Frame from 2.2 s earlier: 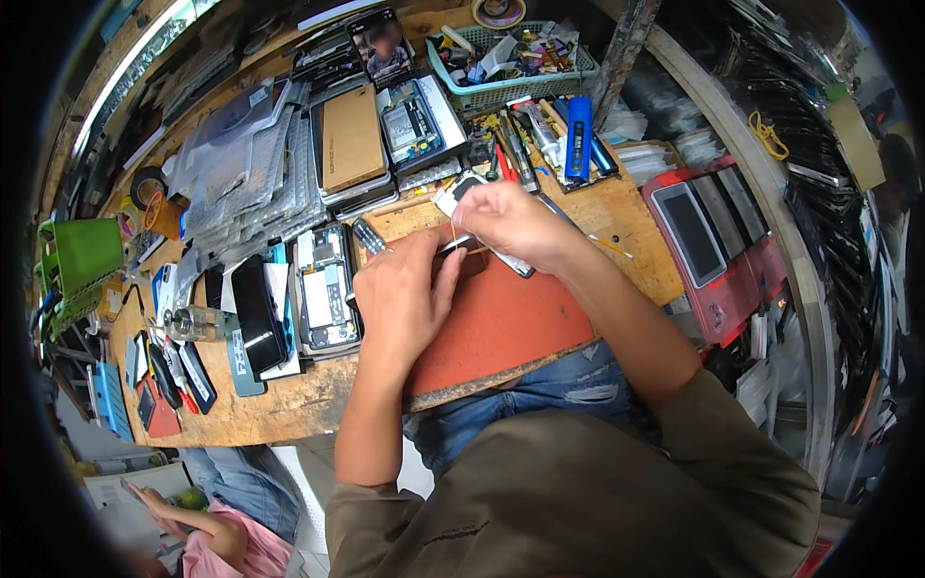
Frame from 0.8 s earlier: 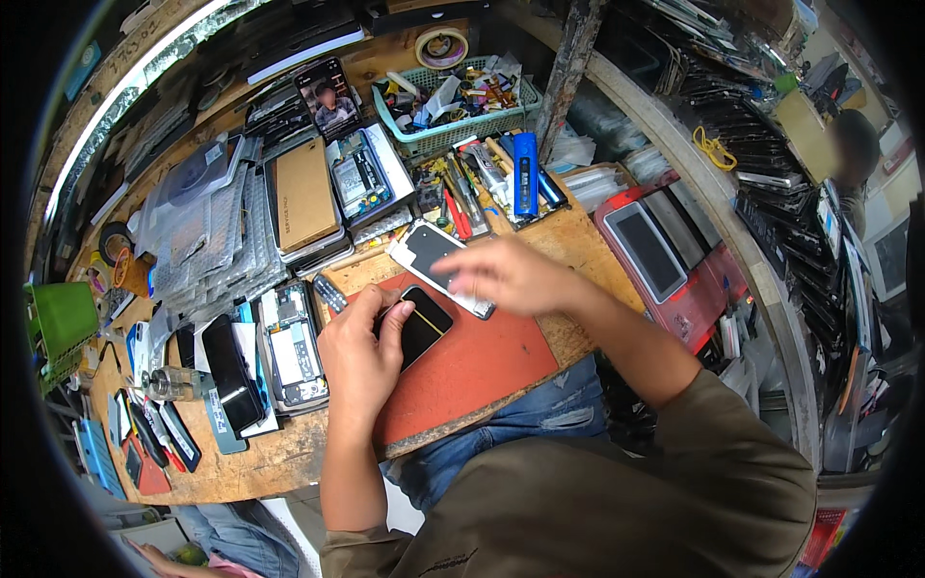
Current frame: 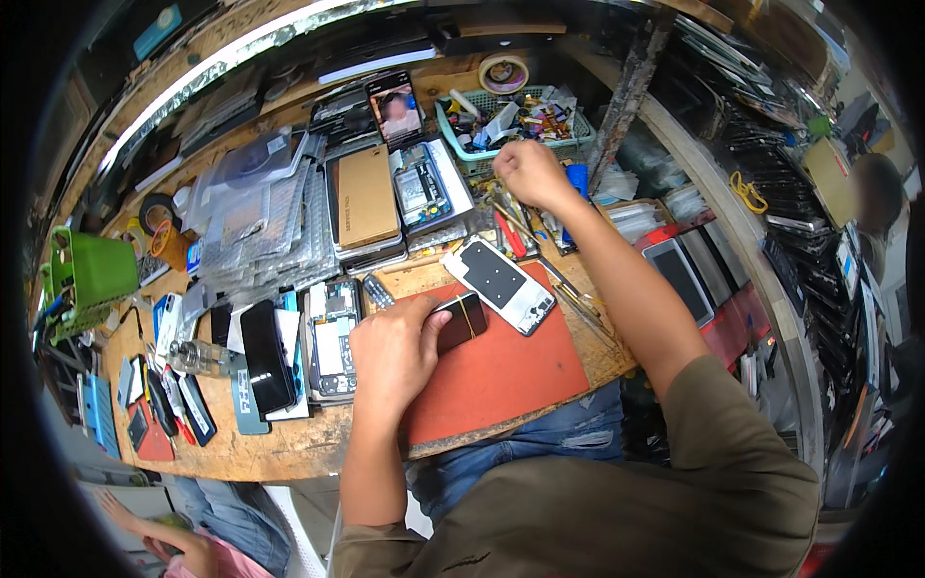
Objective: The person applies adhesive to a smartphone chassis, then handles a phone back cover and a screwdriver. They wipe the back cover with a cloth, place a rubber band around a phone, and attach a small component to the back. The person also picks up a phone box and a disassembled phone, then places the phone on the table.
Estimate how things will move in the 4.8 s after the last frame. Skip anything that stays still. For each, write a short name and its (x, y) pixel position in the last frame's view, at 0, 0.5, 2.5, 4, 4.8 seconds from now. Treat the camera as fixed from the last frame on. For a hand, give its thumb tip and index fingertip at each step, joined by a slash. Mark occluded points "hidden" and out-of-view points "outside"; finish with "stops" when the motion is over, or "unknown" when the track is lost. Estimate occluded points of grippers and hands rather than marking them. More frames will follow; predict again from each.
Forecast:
black smartphone: (451, 324) (452, 319) (430, 326) (446, 310) (449, 303)
yellow rubber band: (467, 316) (465, 314) hidden (469, 292) (467, 296)
left hand: (440, 315)/(431, 307) (439, 304)/(429, 304) (425, 332)/(415, 310) (430, 309)/(423, 290) (438, 316)/(429, 291)
right hand: (498, 165)/(501, 165) (537, 122)/(538, 115) (469, 370)/(423, 313) (433, 143)/(434, 134) (409, 134)/(418, 127)

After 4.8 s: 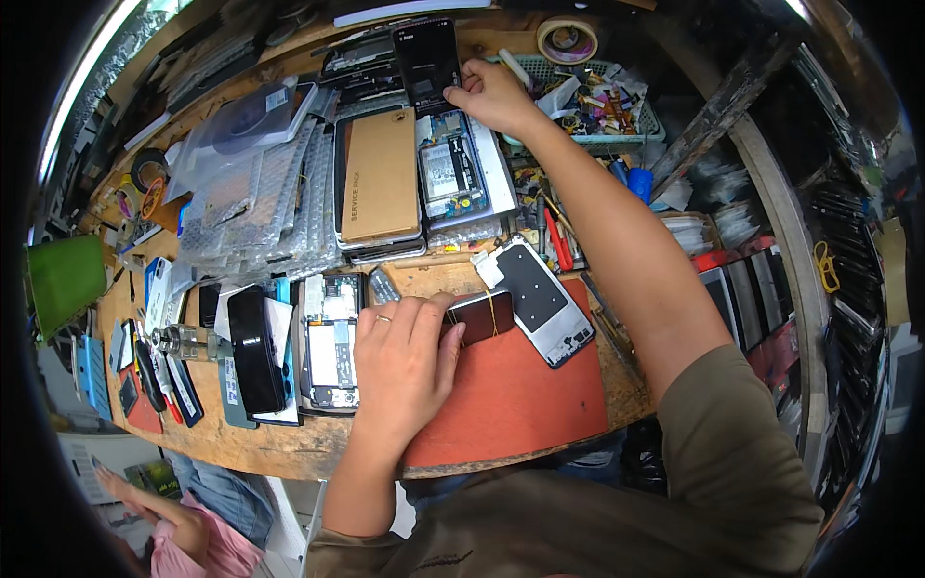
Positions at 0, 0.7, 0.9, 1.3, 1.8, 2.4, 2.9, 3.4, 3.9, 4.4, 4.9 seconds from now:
black smartphone: (470, 318) (470, 319) (469, 316) (469, 316) (470, 316) (469, 314) (470, 316) (308, 280) (410, 354) (479, 404) (479, 404)
yellow rubber band: (493, 312) (492, 312) (491, 310) (491, 310) (490, 310) (490, 309) (491, 308) (236, 284) (353, 357) (416, 411) (416, 411)
yellow rubber band: (460, 329) (459, 335) (459, 335) hidden hidden hidden hidden (298, 258) (401, 355) (460, 405) (460, 405)
yellow rubber band: (414, 405) (414, 405) (414, 405) (414, 405) (414, 405) (414, 405) (414, 405) (414, 405) (479, 409) (485, 451) (544, 458)
left hand: (455, 329)/(448, 302) (447, 325)/(439, 307) (449, 322)/(438, 305) (454, 320)/(440, 306) (456, 321)/(440, 306) (452, 322)/(438, 304) (454, 320)/(439, 304) (294, 303)/(282, 285) (378, 374)/(337, 330) (459, 456)/(438, 434) (505, 453)/(514, 445)
right hand: (445, 95)/(455, 87) (457, 59)/(458, 80) (447, 75)/(457, 84) (446, 84)/(455, 84) (452, 65)/(458, 83) (444, 89)/(455, 86) (460, 70)/(467, 70) (480, 329)/(476, 322) (485, 407)/(489, 401) (501, 435)/(502, 437) (572, 462)/(566, 468)

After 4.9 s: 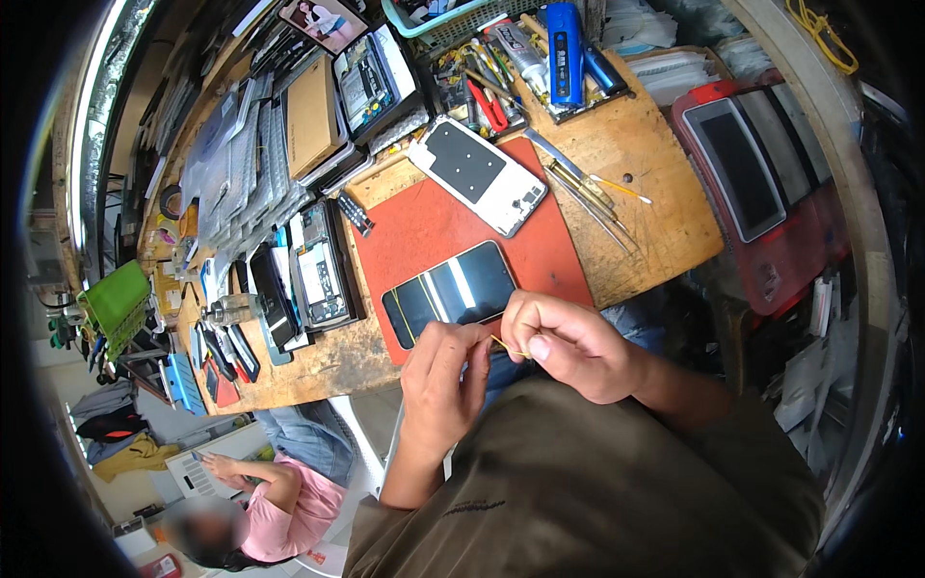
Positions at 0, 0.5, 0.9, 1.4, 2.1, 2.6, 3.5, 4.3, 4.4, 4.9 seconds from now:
black smartphone: (449, 295) (449, 295) (449, 295) (467, 308) (349, 297) (458, 332) (441, 283) (430, 271) (430, 272) (428, 284)
yellow rubber band: (441, 299) (441, 299) hidden hidden (364, 323) (434, 353) hidden hidden hidden hidden
yellow rubber band: (502, 344) (493, 341) (499, 307) (487, 293) (399, 280) (481, 326) (461, 275) (443, 257) (443, 256) (391, 239)
yellow rubber band: hidden hidden hidden hidden hidden hidden hidden hidden (446, 149) (443, 287)
left hand: (482, 343)/(481, 332) (502, 358)/(484, 338) (509, 316)/(471, 283) (483, 308)/(457, 285) (313, 274)/(310, 258) (461, 298)/(451, 282) (416, 292)/(404, 288) (400, 272)/(395, 275) (393, 272)/(393, 275) (413, 296)/(402, 292)
right hand: (524, 348)/(526, 356) (534, 416)/(473, 346) (547, 400)/(491, 328) (512, 362)/(463, 280) (517, 278)/(506, 267) (489, 278)/(478, 260) (525, 33)/(527, 30) (473, 20)/(478, 18) (453, 129)/(460, 122) (445, 277)/(447, 276)

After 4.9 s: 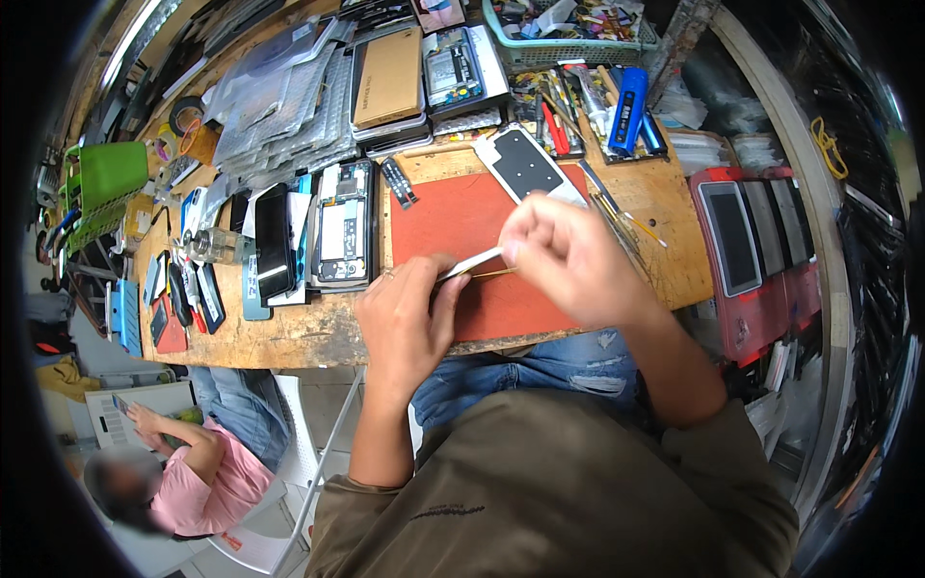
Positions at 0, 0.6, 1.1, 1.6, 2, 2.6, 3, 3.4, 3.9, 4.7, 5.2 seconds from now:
black smartphone: (465, 269) (395, 239) (455, 303) (439, 238) (442, 228) (456, 263) (466, 281) (466, 276) (453, 245) (418, 256) (422, 250)
yellow rubber band: hidden (403, 299) (416, 338) (438, 297) (456, 285) (485, 286) (480, 286) (475, 286) (469, 286) (457, 285) (460, 282)
yellow rubber band: hidden (400, 262) (432, 322) (439, 261) (450, 251) (470, 276) (467, 272) (464, 269) (461, 265) (438, 272) (444, 267)
yellow rubber band: (445, 216) (390, 188) (479, 283) (445, 183) (433, 184) (445, 251) (445, 241) (446, 231) (447, 219) (398, 236) (413, 221)
yellow rubber band: (490, 272) (444, 233) (455, 295) (440, 224) (444, 225) (458, 266) (457, 261) (456, 255) (455, 248) (418, 258) (427, 251)
yellow rubber band: hidden hidden hidden hidden hidden hidden hidden hidden (514, 184) (450, 231) (434, 249)
left hand: (447, 277)/(438, 269) (366, 225)/(366, 212) (446, 261)/(438, 261) (416, 218)/(420, 204) (408, 228)/(409, 226) (410, 239)/(418, 225) (430, 275)/(436, 260) (432, 259)/(441, 246) (415, 202)/(429, 193) (384, 237)/(378, 225) (390, 224)/(376, 226)
right hand: (506, 259)/(506, 260) (511, 253)/(478, 186) (491, 293)/(479, 252) (499, 215)/(485, 216) (481, 219)/(487, 228) (500, 181)/(497, 183) (546, 80)/(542, 77) (550, 87)/(553, 84) (504, 157)/(506, 159) (473, 222)/(475, 224) (568, 227)/(564, 214)

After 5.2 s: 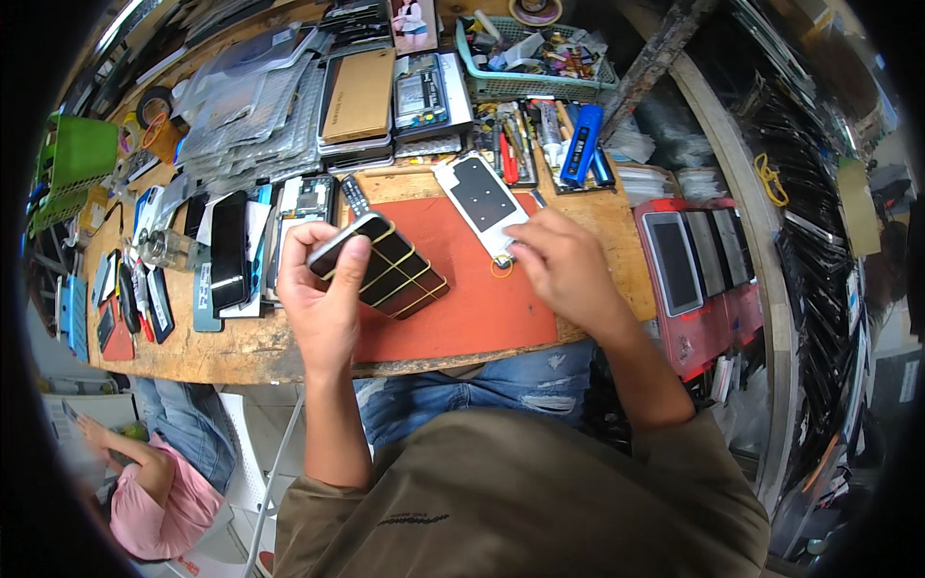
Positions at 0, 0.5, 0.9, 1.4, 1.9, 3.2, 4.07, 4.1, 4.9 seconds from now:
black smartphone: (383, 267) (461, 224) (457, 244) (384, 253) (417, 296) (419, 265) (386, 269) (387, 270) (449, 295)
flex ribbon cable: (356, 197) (356, 197) (356, 197) (356, 197) (356, 197) (356, 197) (356, 197) (356, 197) (359, 161)
yellow rubber band: (421, 299) hidden hidden hidden hidden hidden hidden hidden (494, 320)
yellow rubber band: (403, 285) hidden hidden hidden hidden hidden hidden hidden (465, 293)
yellow rubber band: (376, 238) hidden hidden hidden hidden hidden hidden hidden (408, 267)
yellow rubber band: (387, 269) hidden hidden hidden hidden hidden hidden hidden (441, 277)
yellow rubber band: (395, 267) hidden hidden hidden hidden hidden hidden hidden (450, 307)
yellow rubber band: (502, 266) (492, 251) (477, 199) hidden hidden hidden hidden hidden hidden
yellow rubber band: hidden hidden hidden hidden hidden (417, 225) (380, 267) (381, 268) (452, 284)
left hand: (354, 240)/(338, 241) (453, 190)/(448, 176) (451, 230)/(439, 215) (332, 228)/(332, 220) (412, 290)/(402, 283) (407, 248)/(388, 229) (338, 263)/(324, 242) (341, 262)/(328, 240) (352, 206)/(360, 183)
right hand: (519, 251)/(516, 240) (509, 241)/(517, 237) (489, 192)/(486, 195) (516, 259)/(519, 256) (540, 120)/(536, 118) (425, 211)/(426, 208) (430, 313)/(405, 269) (432, 315)/(403, 272) (516, 312)/(518, 287)

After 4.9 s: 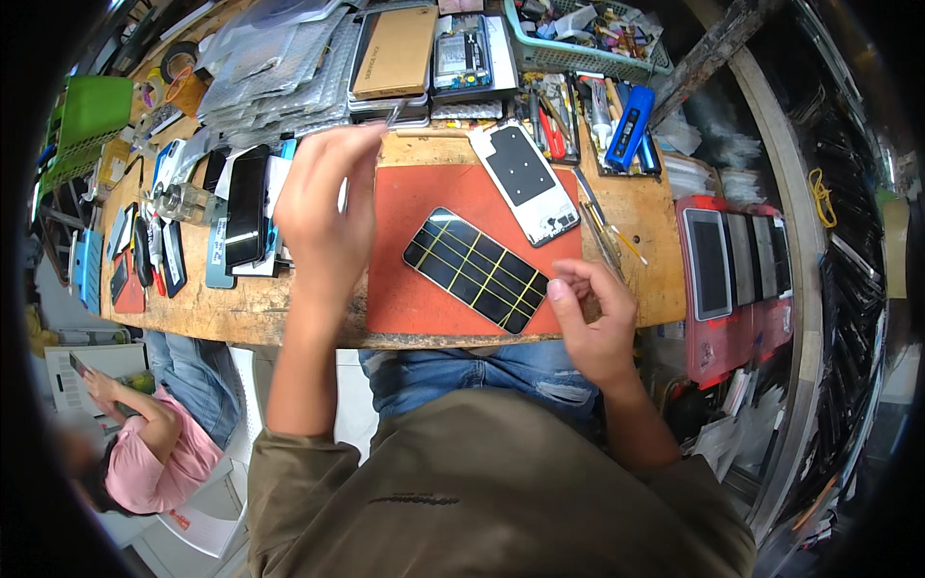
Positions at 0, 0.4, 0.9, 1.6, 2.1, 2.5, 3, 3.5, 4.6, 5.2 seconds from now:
flex ribbon cable: (390, 118) (555, 270) (538, 285) (539, 276) (521, 272) (500, 281) (499, 273) (499, 280) (492, 280) (492, 276)
left hand: (380, 166)/(390, 142) (509, 343)/(514, 320) (473, 292)/(470, 288) (470, 292)/(465, 285) (474, 292)/(467, 285) (477, 290)/(470, 283) (422, 260)/(416, 254) (466, 269)/(462, 261) (453, 274)/(442, 257) (331, 248)/(330, 260)
right hand: (544, 295)/(549, 268) (557, 290)/(544, 274) (561, 292)/(559, 281) (557, 296)/(561, 280) (543, 269)/(554, 278) (513, 284)/(525, 293) (531, 272)/(545, 251) (527, 293)/(530, 279) (519, 292)/(526, 285) (550, 276)/(558, 244)

